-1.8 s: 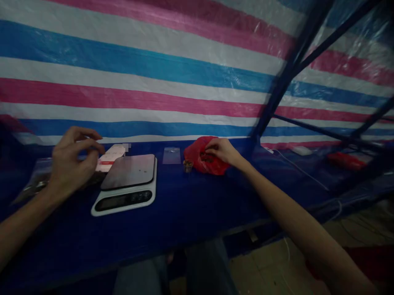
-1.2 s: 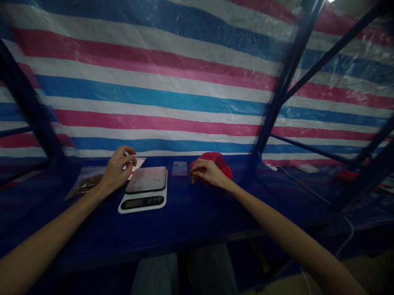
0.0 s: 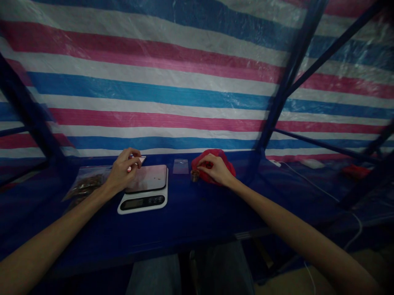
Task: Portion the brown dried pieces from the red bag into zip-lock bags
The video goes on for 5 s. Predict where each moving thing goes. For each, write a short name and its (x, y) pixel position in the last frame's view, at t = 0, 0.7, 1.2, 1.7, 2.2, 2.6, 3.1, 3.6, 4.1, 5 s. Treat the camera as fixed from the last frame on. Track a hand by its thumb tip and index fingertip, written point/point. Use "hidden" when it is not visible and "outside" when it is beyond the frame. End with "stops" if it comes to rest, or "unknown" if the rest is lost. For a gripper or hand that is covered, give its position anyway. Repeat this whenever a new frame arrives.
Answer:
small clear plastic cup: (195, 175) (195, 175) (195, 175) (194, 173) (160, 169) (151, 173) stops
left hand: (135, 165)/(140, 169) (129, 161)/(134, 165) (131, 164)/(137, 168) (127, 163)/(132, 166) (124, 160)/(129, 165) (95, 149)/(104, 146) (125, 161)/(134, 159) (125, 162)/(133, 161) (180, 166)/(188, 151) (174, 169)/(183, 159)
right hand: (197, 167)/(198, 166) (205, 163)/(199, 163) (164, 218)/(160, 212) (194, 171)/(190, 160) (158, 169)/(154, 152) (172, 155)/(169, 143) (185, 163)/(180, 159) (183, 164)/(184, 166) (184, 165)/(180, 165) (179, 172)/(175, 173)

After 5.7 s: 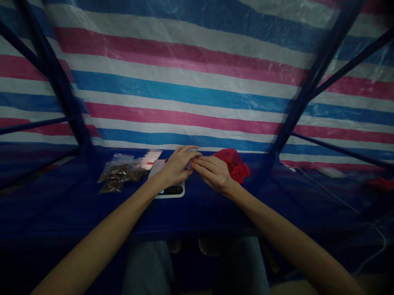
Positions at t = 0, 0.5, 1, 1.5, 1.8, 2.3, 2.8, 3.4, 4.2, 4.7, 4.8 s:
small clear plastic cup: (170, 166) (170, 166) (170, 166) (174, 154) (171, 153) (157, 145) (187, 164) (194, 169) stops
clear zip-lock bag: (191, 166) (173, 158) (159, 152) (163, 154) (164, 156) (156, 148) (151, 153) (149, 154) (167, 171) (156, 153) (158, 150)
left hand: (193, 166)/(203, 157) (192, 169)/(199, 166) (161, 151)/(166, 144) (164, 157)/(166, 154) (167, 160)/(169, 156) (167, 151)/(165, 149) (158, 141)/(158, 139) (158, 142)/(154, 140) (187, 167)/(184, 163) (172, 142)/(172, 140) (170, 137)/(173, 138)
right hand: (199, 171)/(188, 169) (189, 179)/(186, 178) (178, 166)/(178, 153) (172, 159)/(173, 152) (168, 158)/(173, 150) (161, 147)/(152, 149) (188, 162)/(187, 162) (162, 167)/(160, 169) (214, 209)/(200, 198) outside unknown

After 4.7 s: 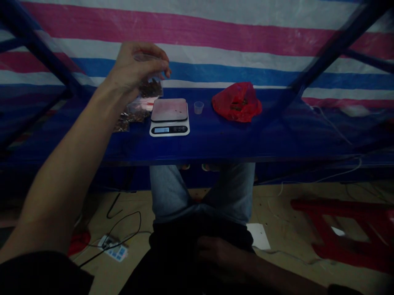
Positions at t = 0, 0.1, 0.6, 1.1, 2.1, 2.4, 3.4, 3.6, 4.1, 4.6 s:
clear zip-lock bag: (150, 84) (151, 79) (143, 70) (127, 65) (199, 89) (199, 96) (200, 102) (196, 106) (197, 110) (129, 76)
left hand: (168, 66)/(168, 64) (165, 58)/(169, 60) (151, 46)/(157, 41) (137, 37)/(140, 35) (194, 69)/(195, 78) (193, 76)/(193, 85) (201, 86)/(200, 92) (201, 87)/(200, 92) (200, 91)/(196, 97) (129, 51)/(128, 64)
right hand: (208, 266)/(197, 267) (213, 277)/(200, 275) (196, 218)/(187, 212) (212, 226)/(208, 229) (205, 71)/(202, 80) (206, 80)/(204, 88) (203, 85)/(203, 92) (201, 88)/(202, 96) (200, 90)/(201, 97) (234, 75)/(231, 82)

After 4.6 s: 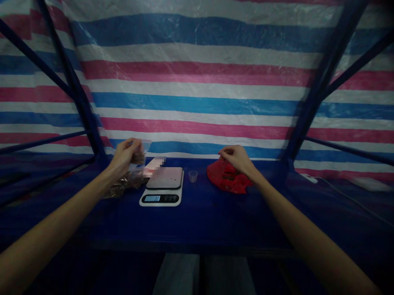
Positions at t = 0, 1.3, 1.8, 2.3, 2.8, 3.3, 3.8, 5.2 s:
clear zip-lock bag: (139, 153) (133, 170) (133, 170) (137, 145) (188, 152) (192, 162) (192, 168) (213, 157)
left hand: (144, 140)/(141, 146) (131, 153)/(127, 152) (138, 154)/(137, 156) (137, 140)/(136, 144) (195, 155)/(194, 161) (197, 171)/(194, 177) (196, 169)/(191, 180) (186, 157)/(182, 172)
right hand: (218, 153)/(218, 157) (237, 168)/(241, 169) (244, 162)/(251, 161) (227, 162)/(230, 162) (193, 151)/(196, 157) (190, 160)/(193, 168) (192, 162)/(195, 172) (222, 157)/(218, 160)

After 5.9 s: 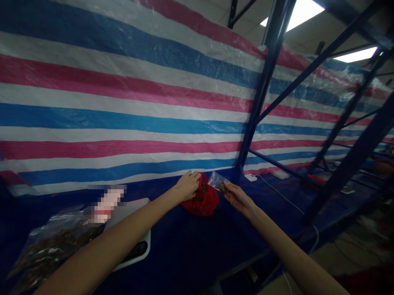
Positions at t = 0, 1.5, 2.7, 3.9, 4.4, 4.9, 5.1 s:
clear zip-lock bag: (218, 183) (196, 180) (204, 231) (208, 225) stops
zip-lock bag of brown pieces: (65, 234) (65, 234) (65, 234) (171, 207) (171, 213) (171, 215) (171, 220)
left hand: (196, 193)/(198, 187) (168, 169)/(168, 162) (57, 252)/(62, 228) (161, 203)/(159, 209) (173, 212)/(167, 223) (171, 217)/(166, 222) (169, 214)/(169, 221)
right hand: (222, 183)/(221, 183) (196, 179)/(195, 178) (214, 238)/(205, 228) (169, 200)/(171, 204) (163, 209)/(169, 212) (164, 211)/(169, 216) (166, 207)/(170, 214)

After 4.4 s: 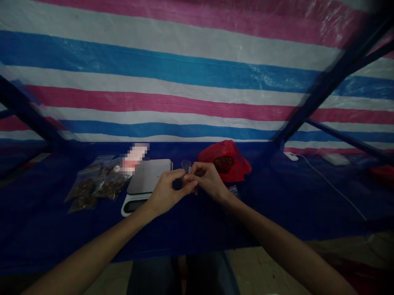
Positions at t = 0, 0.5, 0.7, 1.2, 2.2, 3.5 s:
zip-lock bag of brown pieces: (191, 177) (192, 179) (192, 183) (187, 184) (188, 174) (264, 157)
left hand: (196, 181)/(189, 190) (194, 186)/(188, 189) (192, 182)/(191, 188) (180, 180)/(178, 187) (177, 166)/(177, 181) (142, 171)/(138, 181)
right hand: (185, 177)/(192, 179) (187, 180)/(191, 184) (189, 175)/(193, 182) (191, 179)/(195, 182) (195, 162)/(193, 165) (272, 160)/(273, 160)

